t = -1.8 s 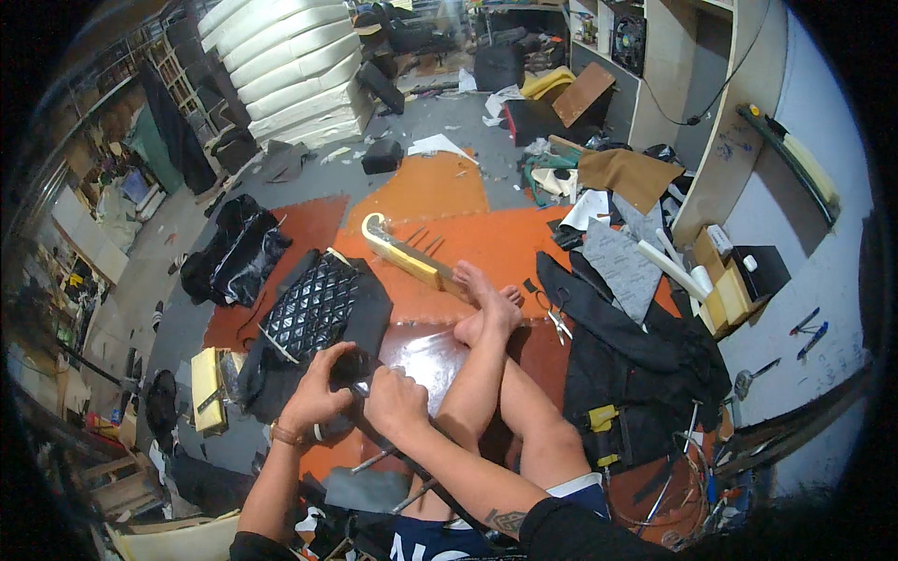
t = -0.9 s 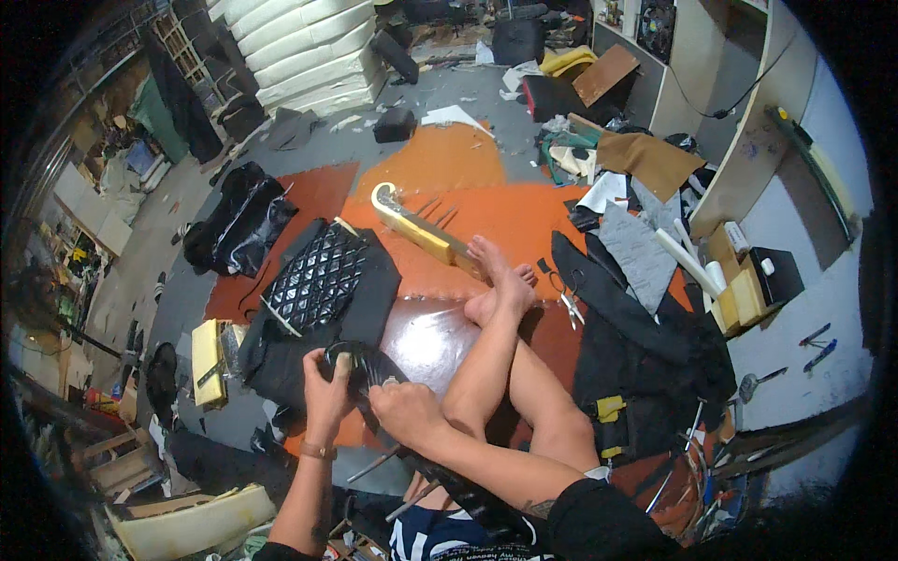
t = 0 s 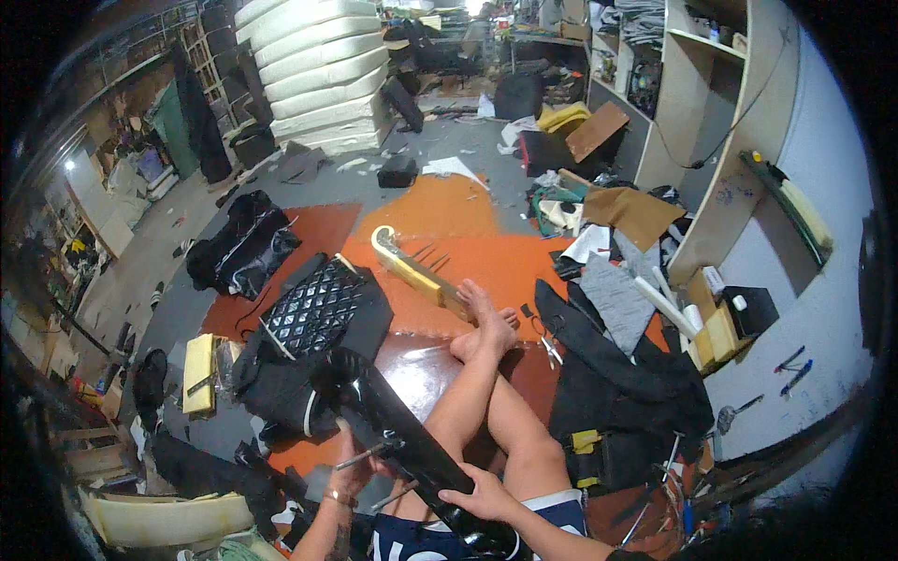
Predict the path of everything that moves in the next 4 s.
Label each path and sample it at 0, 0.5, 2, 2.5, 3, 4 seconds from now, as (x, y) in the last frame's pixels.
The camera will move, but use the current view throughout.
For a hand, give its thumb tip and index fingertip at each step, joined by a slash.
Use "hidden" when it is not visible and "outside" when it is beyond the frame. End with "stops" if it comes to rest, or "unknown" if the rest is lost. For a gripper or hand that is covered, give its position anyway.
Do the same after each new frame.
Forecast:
black padded headrest with two metal rods: (417, 449) (398, 403) (424, 549) (419, 548) (416, 549) (407, 537)
left hand: (336, 415)/(375, 420) (374, 428)/(394, 418) (544, 549)/(536, 533) (541, 547)/(532, 536) (540, 537)/(527, 530) (524, 522)/(525, 515)
right hand: (441, 494)/(447, 470) (392, 486)/(416, 448) (549, 525)/(542, 520) (552, 538)/(537, 526) (543, 527)/(537, 522) (528, 509)/(528, 505)

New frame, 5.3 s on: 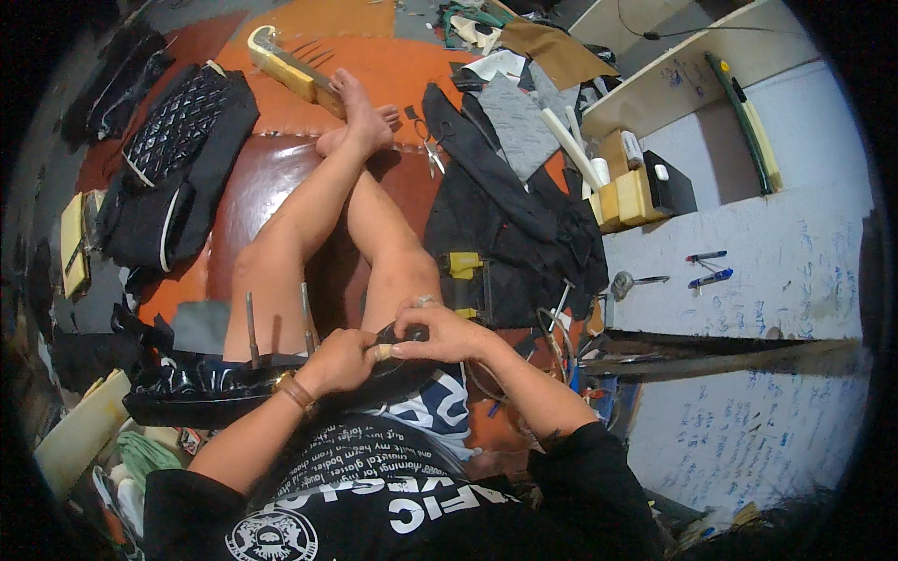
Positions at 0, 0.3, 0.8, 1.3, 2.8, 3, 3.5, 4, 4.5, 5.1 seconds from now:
black padded headrest with two metal rods: (260, 390) (270, 380) (327, 342) (348, 301) (319, 350) (321, 347) (319, 346) (316, 345) (326, 350) (325, 351)
yellow pneumatic staple gun: (466, 279) (466, 279) (466, 279) (466, 279) (431, 340) (432, 338) (438, 320) (458, 314) (467, 311) (452, 305)
left hand: (382, 351)/(373, 352) (379, 345)/(374, 350) (358, 296)/(353, 316) (368, 263)/(356, 272) (411, 293)/(400, 283) (412, 291)/(400, 280) (409, 286)/(398, 277) (387, 379)/(391, 354) (394, 360)/(389, 341) (394, 358)/(389, 334)
right hand: (398, 354)/(401, 337) (415, 293)/(412, 304) (385, 338)/(411, 292) (394, 294)/(416, 252) (438, 367)/(446, 322) (439, 363)/(447, 322) (441, 355)/(445, 334) (446, 346)/(449, 314) (458, 348)/(455, 312) (447, 338)/(451, 326)

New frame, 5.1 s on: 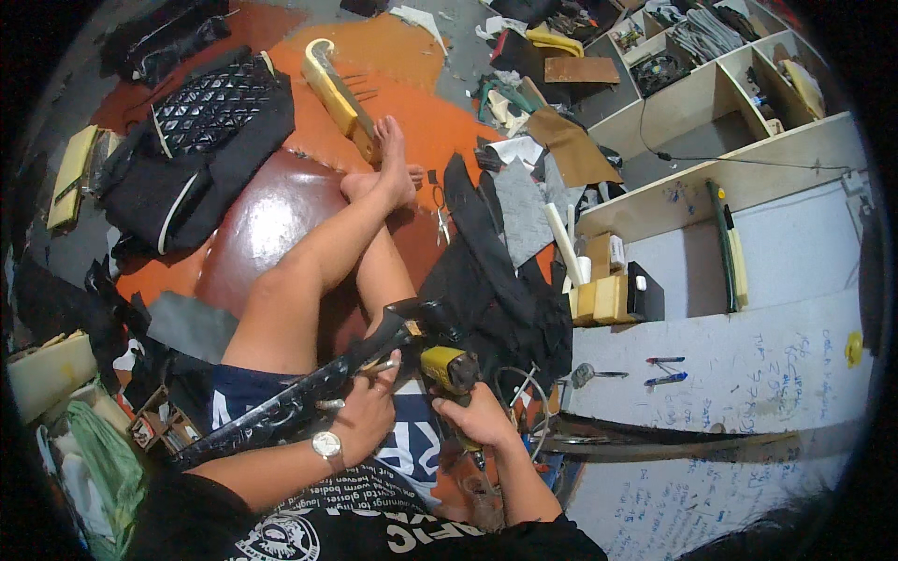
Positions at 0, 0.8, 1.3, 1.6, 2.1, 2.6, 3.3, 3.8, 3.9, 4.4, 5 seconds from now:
black padded headrest with two metal rods: (316, 388) (341, 383) (341, 368) (376, 351) (345, 359) (398, 341) (387, 352) (384, 353) (385, 352) (391, 352) (399, 345)
yellow pneumatic staple gun: (450, 374) (434, 418) hidden hidden hidden hidden hidden hidden hidden (455, 412) (455, 412)
left hand: (381, 409)/(378, 385) (315, 298)/(313, 313) (366, 363)/(347, 319) (375, 369)/(368, 315) (410, 344)/(406, 314) (389, 357)/(381, 349) (386, 382)/(381, 380) (384, 386)/(378, 383) (384, 385)/(379, 382) (377, 383)/(374, 376) (385, 365)/(370, 360)
right hand: (437, 401)/(439, 390) (420, 427)/(426, 422) (441, 342)/(449, 323) (419, 350)/(456, 324) (427, 340)/(445, 301) (426, 358)/(431, 299) (429, 368)/(412, 331) (429, 371)/(413, 381) (423, 362)/(399, 382) (405, 361)/(397, 381) (399, 358)/(417, 365)

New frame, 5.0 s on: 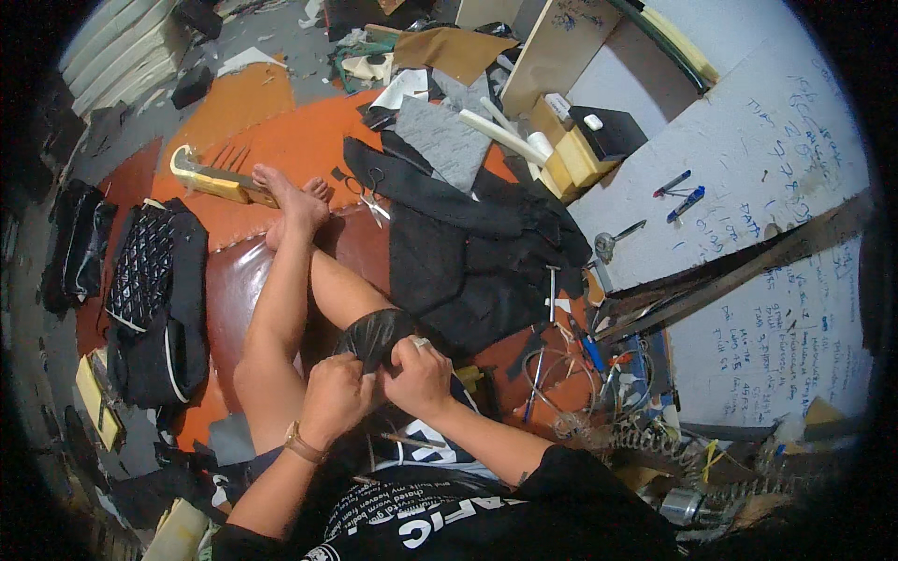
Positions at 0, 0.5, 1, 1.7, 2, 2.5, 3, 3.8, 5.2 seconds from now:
black padded headrest with two metal rods: (365, 358) (366, 356) (364, 361) (377, 372) (378, 383) (382, 372) (393, 383) (393, 384) (141, 428)
left hand: (370, 380)/(355, 383) (376, 389)/(360, 391) (369, 395)/(366, 395) (390, 410)/(385, 407) (394, 410)/(352, 351) (392, 402)/(350, 350) (376, 391)/(364, 349) (387, 389)/(419, 357) unknown
right hand: (384, 364)/(400, 361) (397, 364)/(405, 360) (406, 363)/(391, 378) (409, 378)/(410, 397) (418, 362)/(417, 382) (390, 352)/(393, 361) (413, 368)/(416, 379) (421, 373)/(420, 393) (292, 392)/(271, 356)

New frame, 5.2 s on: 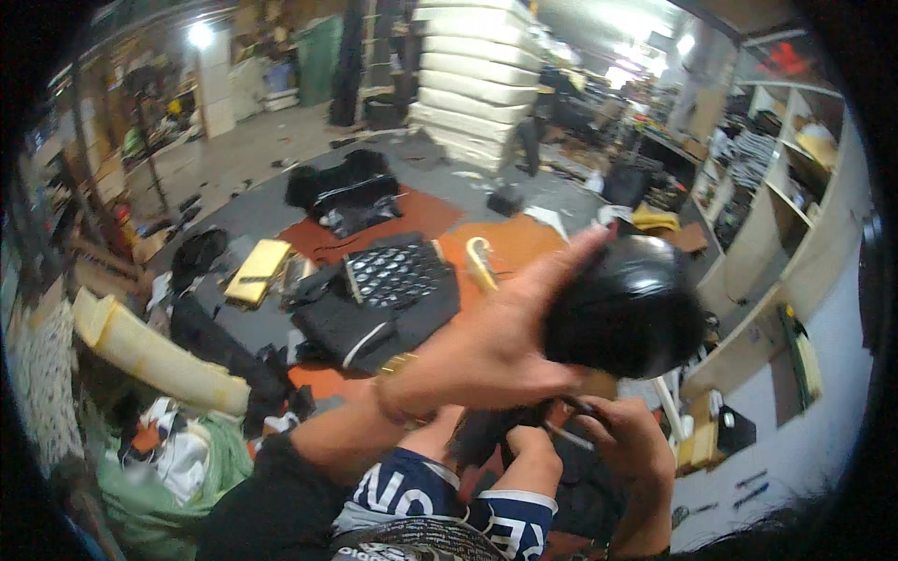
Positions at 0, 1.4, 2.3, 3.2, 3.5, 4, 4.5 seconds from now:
black padded headrest with two metal rods: (547, 372) (461, 432) (461, 424) (462, 428) (457, 433) stops
left hand: (588, 396)/(601, 240) (476, 361)/(473, 384) (480, 370)/(470, 377) (483, 369)/(472, 378) (467, 410)/(464, 392) (474, 398)/(464, 390) (484, 398)/(473, 392)
right hand: (576, 424)/(575, 407) (455, 449)/(457, 438) (484, 411)/(479, 415) (472, 409)/(471, 432) (471, 410)/(468, 431) (481, 401)/(464, 409) (488, 399)/(470, 415)

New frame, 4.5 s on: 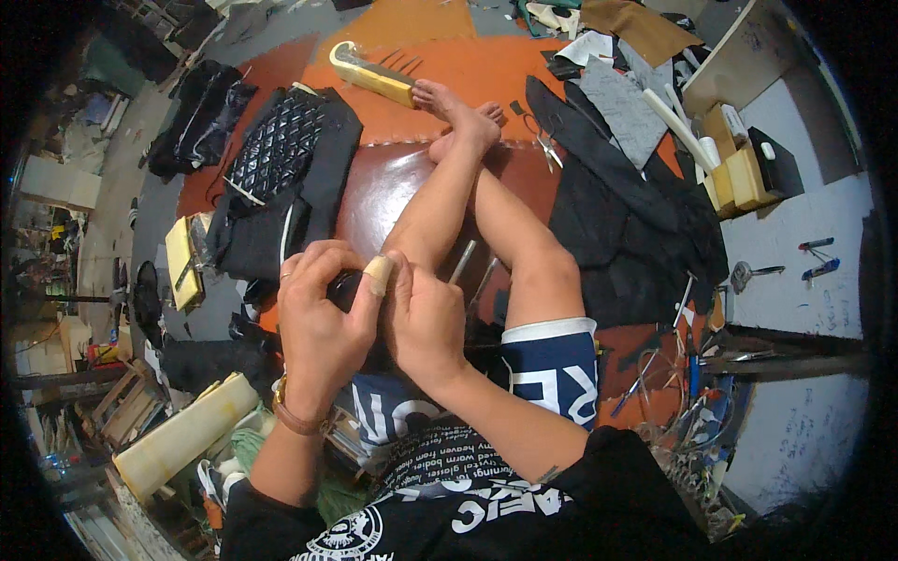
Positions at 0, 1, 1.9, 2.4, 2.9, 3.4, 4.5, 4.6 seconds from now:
black padded headrest with two metal rods: (382, 344) (399, 340) (406, 354) (439, 347) (443, 351) (393, 360) (427, 334) (417, 329)
yellow pneumatic staple gun: hidden hidden (614, 349) (584, 363) (666, 297) (481, 351) (568, 310) (587, 305)
left hand: (377, 269)/(360, 269) (345, 257)/(358, 275) (346, 287)/(342, 312) (359, 298)/(352, 316) (376, 317)/(354, 325) (362, 326)/(350, 322) (319, 259)/(350, 259) (290, 249)/(335, 237)
right hand: (394, 256)/(397, 280) (371, 236)/(385, 271) (433, 278)/(437, 275) (556, 387)/(563, 392) (660, 295)/(646, 313) (465, 338)/(432, 367) (555, 319)/(516, 318) (588, 316)/(551, 307)

